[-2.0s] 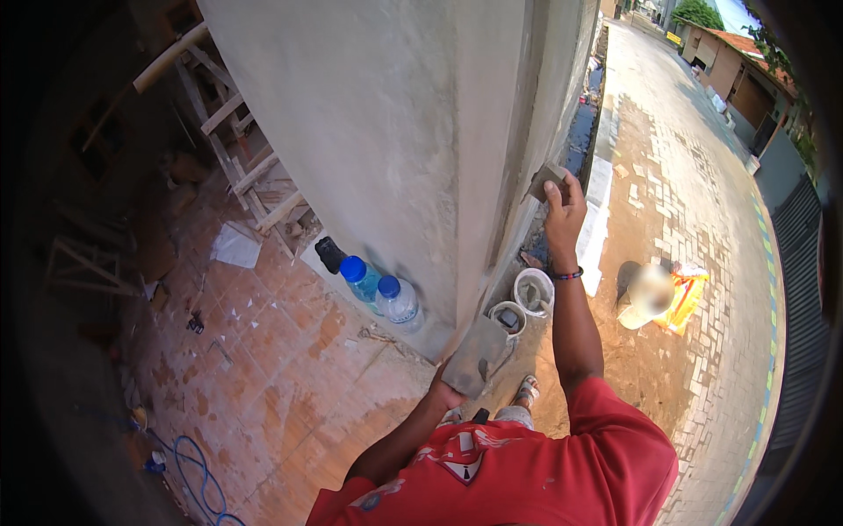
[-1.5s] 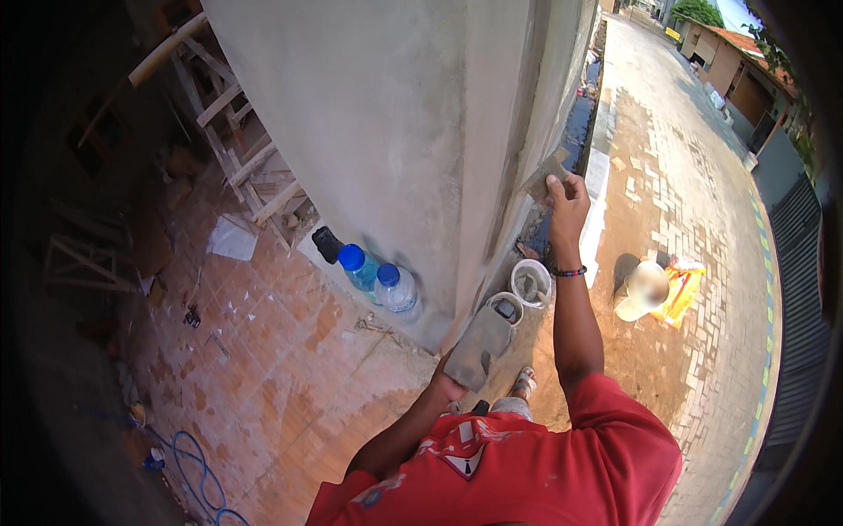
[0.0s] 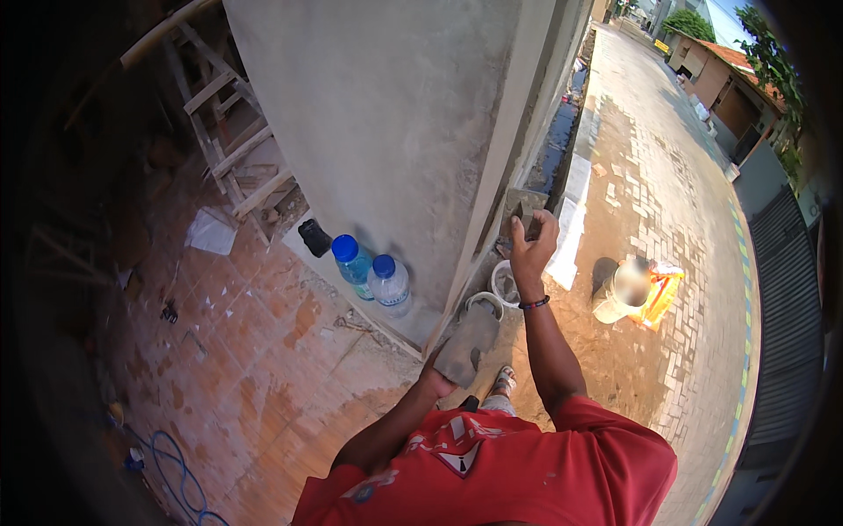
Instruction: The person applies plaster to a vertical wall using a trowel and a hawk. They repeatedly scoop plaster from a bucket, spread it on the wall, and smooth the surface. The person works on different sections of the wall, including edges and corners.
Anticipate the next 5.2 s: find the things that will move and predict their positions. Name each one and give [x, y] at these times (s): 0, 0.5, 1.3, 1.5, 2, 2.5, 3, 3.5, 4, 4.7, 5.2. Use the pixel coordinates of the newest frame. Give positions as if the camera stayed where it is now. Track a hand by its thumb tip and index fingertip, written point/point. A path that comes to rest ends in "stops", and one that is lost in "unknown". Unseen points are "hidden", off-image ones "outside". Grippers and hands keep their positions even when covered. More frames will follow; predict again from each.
small square edging trowel: [524, 214] [548, 171] [514, 218] [511, 206] [519, 228] [499, 242] [503, 231] [520, 181] [528, 159] [527, 166] [554, 95]
large rectangular plastering trowel (hawk): [468, 346] [472, 345] [464, 351] [463, 354] [461, 355] [455, 362] [456, 363] [455, 361] [458, 359] [466, 354] [468, 355]
left hand: [450, 340]/[469, 337] [455, 339]/[472, 336] [445, 348]/[463, 346] [443, 350]/[462, 350] [442, 351]/[460, 349] [435, 357]/[454, 356] [435, 357]/[455, 358] [438, 358]/[454, 356] [442, 356]/[458, 354] [450, 351]/[467, 349] [449, 350]/[469, 348]
right hand: [516, 218]/[536, 212] [544, 172]/[557, 168] [514, 217]/[523, 206] [510, 208]/[519, 200] [510, 231]/[528, 230] [487, 245]/[506, 243] [489, 234]/[509, 233] [502, 192]/[524, 191] [509, 170]/[535, 169] [509, 174]/[534, 172] [530, 103]/[560, 102]

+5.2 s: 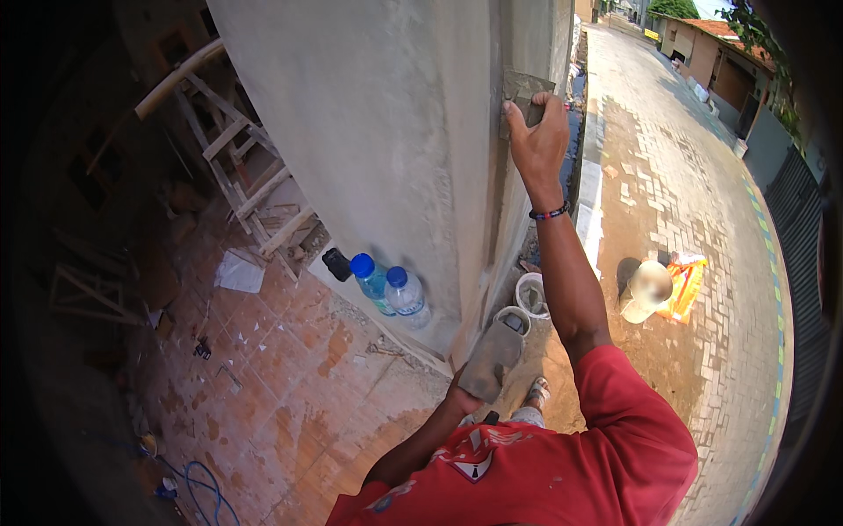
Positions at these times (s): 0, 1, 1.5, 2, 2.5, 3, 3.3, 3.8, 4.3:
small square edging trowel: [527, 101] [516, 206] [519, 250] [506, 225] [524, 246] [508, 239] [510, 230] [514, 216] [503, 211]
large rectangular plastering trowel (hawk): [491, 362] [482, 366] [478, 371] [478, 378] [480, 377] [481, 381] [480, 380] [480, 377] [471, 368]
left hand: [472, 359]/[491, 355] [466, 366]/[482, 364] [463, 371]/[478, 369] [461, 377]/[477, 372] [463, 374]/[480, 371] [464, 378]/[482, 376] [463, 378]/[481, 376] [462, 374]/[479, 369] [458, 366]/[475, 360]
right hand: [507, 113]/[534, 107] [515, 203]/[521, 192] [531, 244]/[524, 238] [508, 229]/[516, 224] [520, 249]/[530, 248] [496, 246]/[514, 243] [497, 239]/[516, 236] [497, 225]/[516, 222] [493, 220]/[512, 217]

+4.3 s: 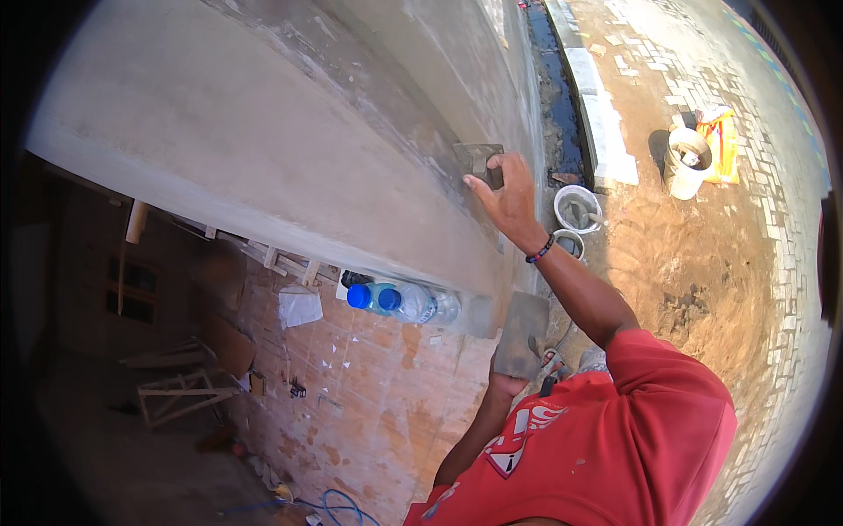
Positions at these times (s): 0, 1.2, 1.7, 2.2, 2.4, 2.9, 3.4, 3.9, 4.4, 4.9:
small square edging trowel: [481, 166] [484, 115] [496, 141] [503, 136] [529, 157] [504, 165] [509, 189] [502, 171] [472, 123] [475, 120]
large rectangular plastering trowel (hawk): [522, 335] [531, 328] [532, 332] [538, 327] [533, 330] [540, 326] [535, 333] [541, 331] stops
left hand: [508, 338]/[523, 326] [514, 332]/[530, 321] [517, 336]/[533, 326] [521, 334]/[539, 326] [517, 334]/[531, 323] [523, 332]/[537, 323] [518, 335]/[532, 325] [523, 332]/[541, 323] stops
right hand: [474, 181]/[494, 167] [483, 122]/[495, 105] [492, 137]/[497, 123] [501, 125]/[510, 122] [532, 136]/[527, 142] [504, 179]/[515, 160] [503, 200]/[511, 177] [497, 186]/[504, 161] [466, 145]/[483, 117] [465, 142]/[482, 116]

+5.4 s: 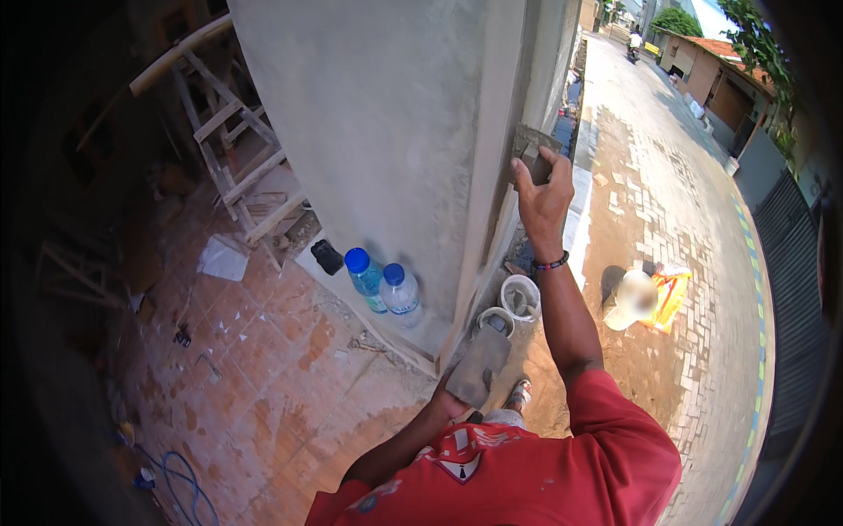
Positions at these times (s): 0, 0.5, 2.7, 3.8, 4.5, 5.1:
small square edging trowel: [533, 155] [533, 164] [535, 130] [510, 170] [517, 227] [518, 208]
large rectangular plastering trowel (hawk): [479, 366] [479, 365] [521, 329] [509, 343] [495, 351] [492, 348]
left hand: [465, 362]/[483, 361] [467, 362]/[484, 357] [500, 328]/[518, 326] [491, 342]/[508, 338] [479, 354]/[495, 350] [474, 349]/[491, 343]
right hand: [519, 165]/[543, 154] [522, 170]/[544, 158] [533, 122]/[539, 110] [517, 173]/[521, 159] [516, 221]/[520, 214] [518, 203]/[522, 198]

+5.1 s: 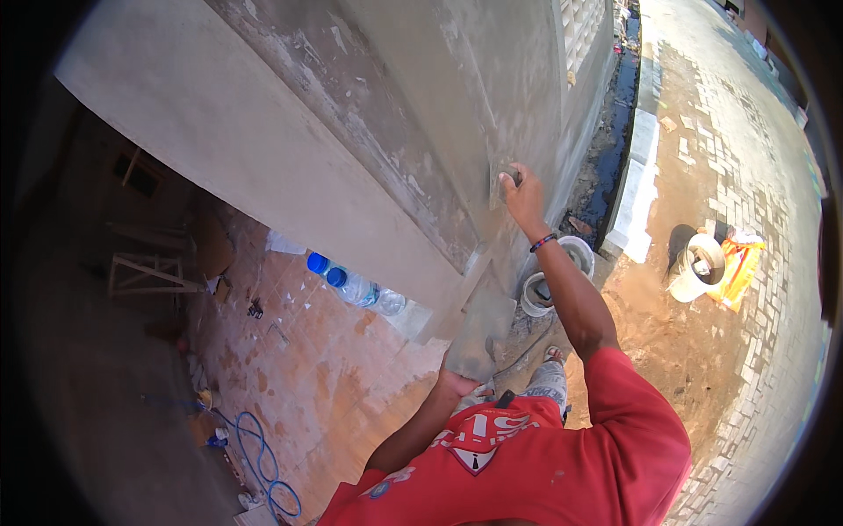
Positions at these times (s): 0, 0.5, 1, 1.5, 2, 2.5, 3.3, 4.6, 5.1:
small square edging trowel: [504, 181] [511, 184] [530, 228] [481, 194] [482, 189] [474, 182] [467, 140] [444, 123] [414, 56]
large rectangular plastering trowel (hawk): [481, 338] [480, 338] [484, 342] [463, 357] [455, 359] [457, 357] stops
left hand: [462, 338]/[481, 333] [464, 339]/[482, 331] [465, 340]/[484, 335] [444, 354]/[463, 353] [436, 356]/[453, 355] [439, 352]/[456, 350] stops
right hand: [502, 177]/[510, 168] [507, 173]/[510, 170] [542, 216]/[533, 212] [468, 208]/[503, 181] [464, 203]/[506, 181] [457, 195]/[499, 170] [450, 153]/[498, 124] [431, 137]/[476, 102] [397, 69]/[453, 24]

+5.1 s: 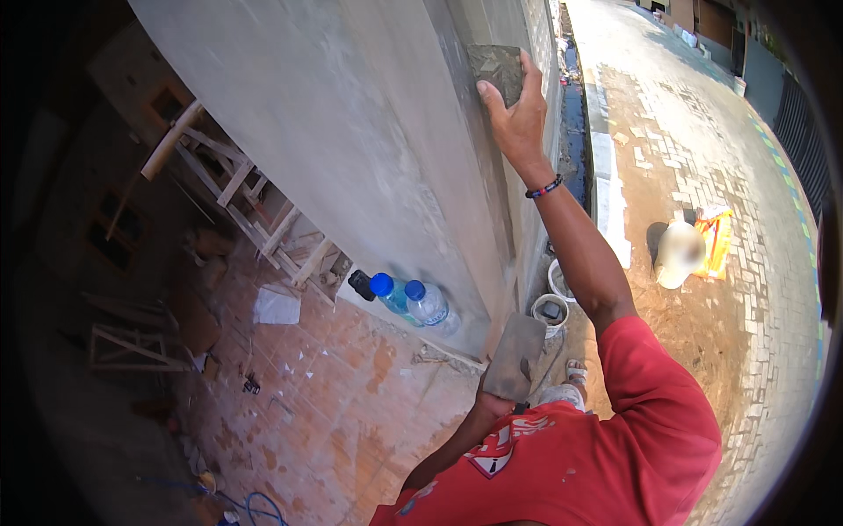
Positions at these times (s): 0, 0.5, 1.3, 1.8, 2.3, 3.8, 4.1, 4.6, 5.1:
small square edging trowel: [497, 75] outside outside outside outside outside outside outside [521, 106]
large rectangular plastering trowel (hawk): [515, 358] [522, 354] [529, 343] [522, 340] [527, 335] [523, 329] [528, 323] [539, 312] [533, 322]
left hand: [500, 360]/[514, 352] [505, 353]/[520, 344] [513, 344]/[527, 336] [508, 339]/[521, 329] [511, 337]/[527, 326] [509, 331]/[522, 323] [509, 327]/[525, 318] [524, 318]/[539, 308] [515, 322]/[532, 312]
right hand: [484, 84]/[524, 54] outside outside outside [462, 0]/outside outside outside outside [519, 100]/[520, 98]

